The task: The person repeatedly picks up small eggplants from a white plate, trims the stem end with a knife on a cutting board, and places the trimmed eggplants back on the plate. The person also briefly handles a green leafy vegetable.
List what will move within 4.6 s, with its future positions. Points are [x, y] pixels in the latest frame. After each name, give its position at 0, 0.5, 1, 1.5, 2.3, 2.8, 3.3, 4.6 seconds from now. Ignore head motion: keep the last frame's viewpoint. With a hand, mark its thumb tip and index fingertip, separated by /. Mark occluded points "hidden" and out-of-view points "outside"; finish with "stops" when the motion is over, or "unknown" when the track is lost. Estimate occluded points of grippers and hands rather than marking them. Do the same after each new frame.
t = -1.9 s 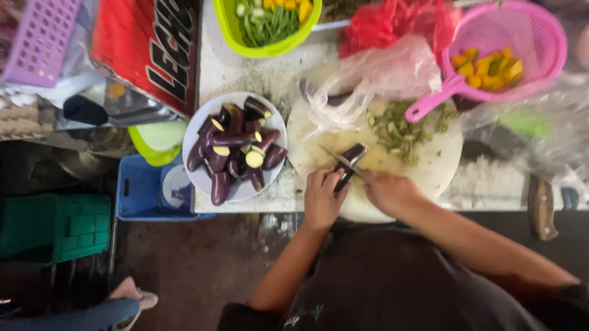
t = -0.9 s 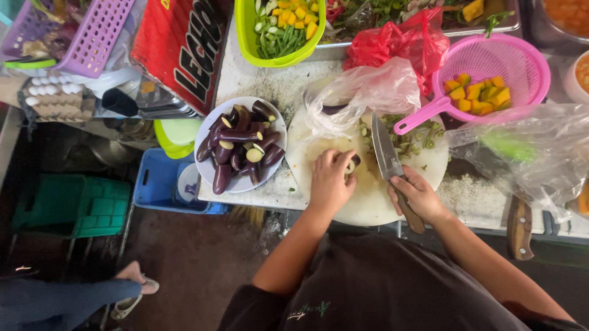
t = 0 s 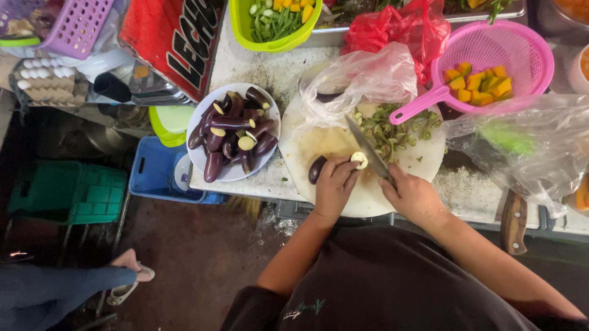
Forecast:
kitchen knife with wooden handle: [382, 168] [373, 173] [371, 177] [371, 181] [380, 171] [380, 167] [377, 165] [383, 157]
eggplant half with pale flesh: [357, 161] [354, 163] [359, 166] [345, 168] [354, 162] [360, 167] [361, 169] [352, 155]
left hand: [359, 173]/[356, 163] [360, 173]/[352, 166] [362, 179]/[357, 172] [348, 177]/[339, 169] [358, 171]/[349, 158] [368, 174]/[360, 155] [367, 177]/[361, 156] [353, 164]/[345, 151]
right hand: [380, 183]/[390, 175] [378, 189]/[387, 179] [375, 193]/[379, 178] [373, 191]/[375, 177] [387, 188]/[389, 171] [380, 178]/[385, 177] [376, 169]/[373, 172] [380, 171]/[390, 164]

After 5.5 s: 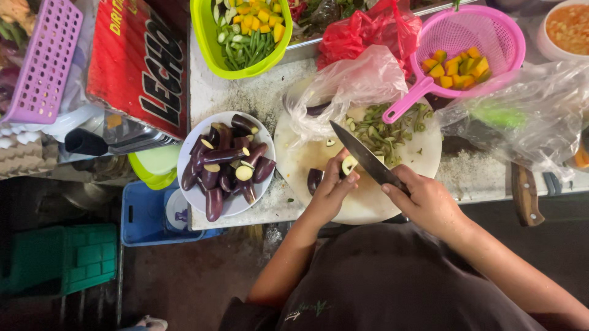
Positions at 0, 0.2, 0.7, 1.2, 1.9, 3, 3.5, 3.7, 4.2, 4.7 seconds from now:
kitchen knife with wooden handle: [385, 176] [379, 181] [385, 190] [381, 185] [378, 190] [383, 188] [436, 177] [440, 168] [401, 182] [395, 182]
eggplant half with pale flesh: [349, 165] [341, 165] [317, 157] [316, 155] [317, 154] [329, 142] [337, 147] [339, 150] [336, 147] [335, 148]
left hand: [352, 176]/[347, 152] [344, 173]/[344, 150] [322, 169]/[320, 143] [318, 169]/[319, 145] [314, 164]/[324, 142] [321, 148]/[331, 128] [325, 143]/[345, 133] [324, 143]/[348, 136] [320, 143]/[340, 130] [327, 148]/[341, 132]
right hand: [385, 190]/[393, 181] [382, 193]/[389, 186] [394, 202]/[407, 200] [391, 196]/[402, 189] [385, 198]/[399, 204] [386, 191]/[386, 204] [437, 168]/[437, 194] [439, 179]/[451, 174] [408, 196]/[410, 180] [403, 195]/[403, 178]

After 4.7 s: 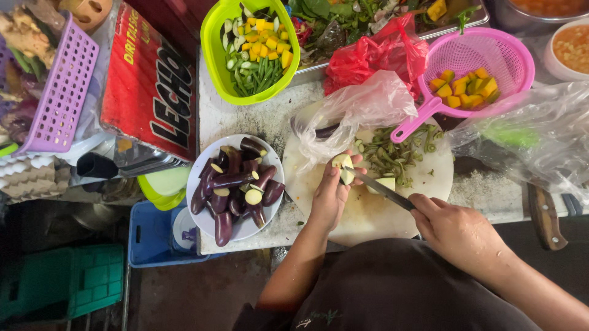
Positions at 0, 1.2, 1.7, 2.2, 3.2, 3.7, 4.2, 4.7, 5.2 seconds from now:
kitchen knife with wooden handle: [405, 203] [405, 206] [406, 203] [429, 188] [436, 191] [422, 205] [410, 200] [408, 196] [402, 211]
eggplant half with pale flesh: [343, 168] [350, 167] [351, 159] [349, 169] [363, 180] [351, 190] [350, 189] [350, 191] [348, 186]
left hand: [335, 169]/[348, 152] [344, 166]/[352, 150] [345, 163]/[350, 145] [338, 164]/[348, 154] [359, 188]/[354, 174] [348, 191]/[343, 176] [347, 187]/[347, 172] [349, 188]/[354, 176] [344, 182]/[346, 171]
right hand: [413, 217]/[413, 198] [414, 206]/[409, 207] [410, 202]/[409, 211] [432, 187]/[429, 195] [440, 197]/[439, 188] [433, 216]/[429, 203] [437, 210]/[399, 187] [410, 204]/[389, 188] [408, 222]/[388, 203]

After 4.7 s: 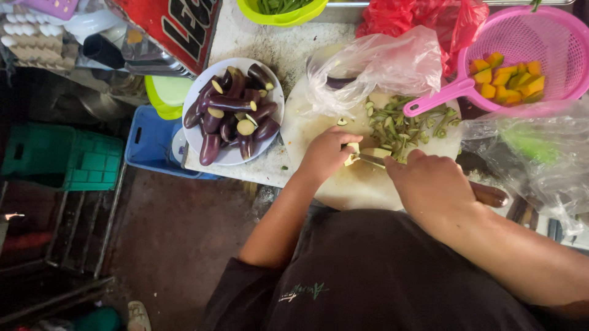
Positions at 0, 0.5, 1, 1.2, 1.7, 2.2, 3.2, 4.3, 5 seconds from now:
kitchen knife with wooden handle: [410, 172] [398, 185] [405, 186] [395, 188] [396, 187] [395, 190] [394, 194] [389, 191] [391, 183]
eggplant half with pale flesh: [351, 153] [350, 147] [345, 146] [342, 147] stops
left hand: [351, 149]/[360, 137] [348, 142]/[353, 131] [343, 143]/[348, 132] [341, 144]/[348, 134] [342, 141]/[347, 129] [342, 144]/[348, 133] [335, 144]/[339, 134] stops
right hand: [408, 180]/[392, 159] [401, 198]/[386, 174] [414, 206]/[392, 166] [401, 205]/[382, 169] [404, 209]/[385, 170] [392, 205]/[378, 172] [399, 211]/[381, 170] [398, 209]/[384, 168] [388, 182]/[383, 163]

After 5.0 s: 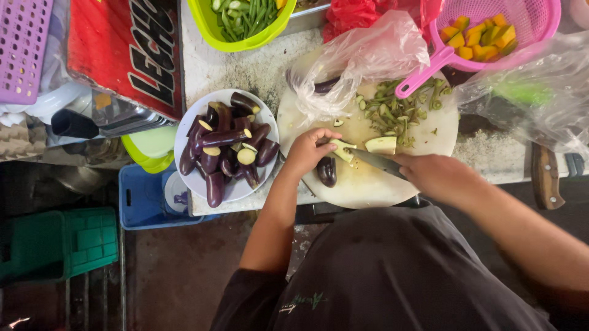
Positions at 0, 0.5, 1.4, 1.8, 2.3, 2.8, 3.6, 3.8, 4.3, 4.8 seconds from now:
kitchen knife with wooden handle: [403, 171] [404, 173] [414, 172] [414, 167] [408, 173] [401, 185] [405, 178] [404, 178] [407, 179] [456, 154]
eggplant half with pale flesh: [342, 150] [342, 153] [342, 148] [345, 149] [338, 140] [332, 139] [230, 168] [232, 167] [239, 170] [238, 167]
eggplant half with pale flesh: [381, 144] [381, 144] [381, 144] [381, 144] [381, 144] [381, 144] [381, 144] [381, 144] [381, 144] [396, 147]
left hand: [335, 146]/[336, 138] [334, 153]/[337, 143] [336, 151]/[335, 142] [336, 150]/[335, 143] [333, 145]/[332, 136] [328, 144]/[323, 131] [231, 178]/[229, 165] [232, 180]/[228, 165] [243, 181]/[236, 170] [384, 159]/[388, 140]
right hand: [400, 171]/[389, 155] [404, 171]/[397, 161] [419, 175]/[408, 160] [421, 176]/[396, 153] [421, 189]/[409, 164] [405, 187]/[404, 179] [405, 182]/[411, 172] [403, 184]/[408, 174] [404, 183]/[410, 172] [449, 156]/[448, 158]

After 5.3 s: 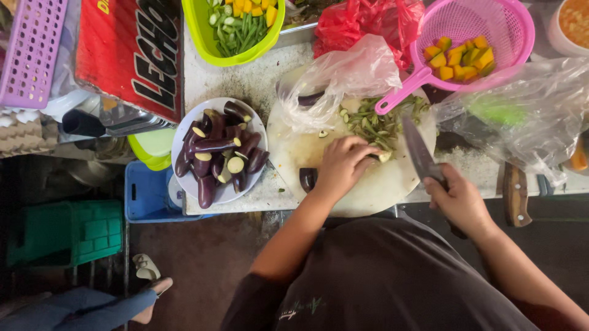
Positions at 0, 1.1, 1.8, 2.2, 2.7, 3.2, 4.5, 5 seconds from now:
kitchen knife with wooden handle: [432, 175] [407, 173] [381, 176] [368, 164] [387, 141] [365, 168] [376, 144] [371, 150]
eggplant half with pale flesh: [379, 155] [345, 166] [361, 160] [355, 150] [339, 159] [349, 156] [224, 157] [223, 157]
left hand: [372, 163]/[375, 152] [349, 179]/[340, 171] [361, 175]/[351, 156] [350, 167]/[342, 151] [342, 169]/[331, 154] [348, 177]/[336, 156] [226, 157]/[218, 152] [318, 180]/[291, 162]
right hand: [426, 182]/[429, 178] [396, 181]/[395, 160] [369, 194]/[378, 145] [354, 184]/[366, 138] [375, 147]/[390, 109] [354, 187]/[353, 142] [380, 146]/[378, 133] [372, 159]/[372, 138]

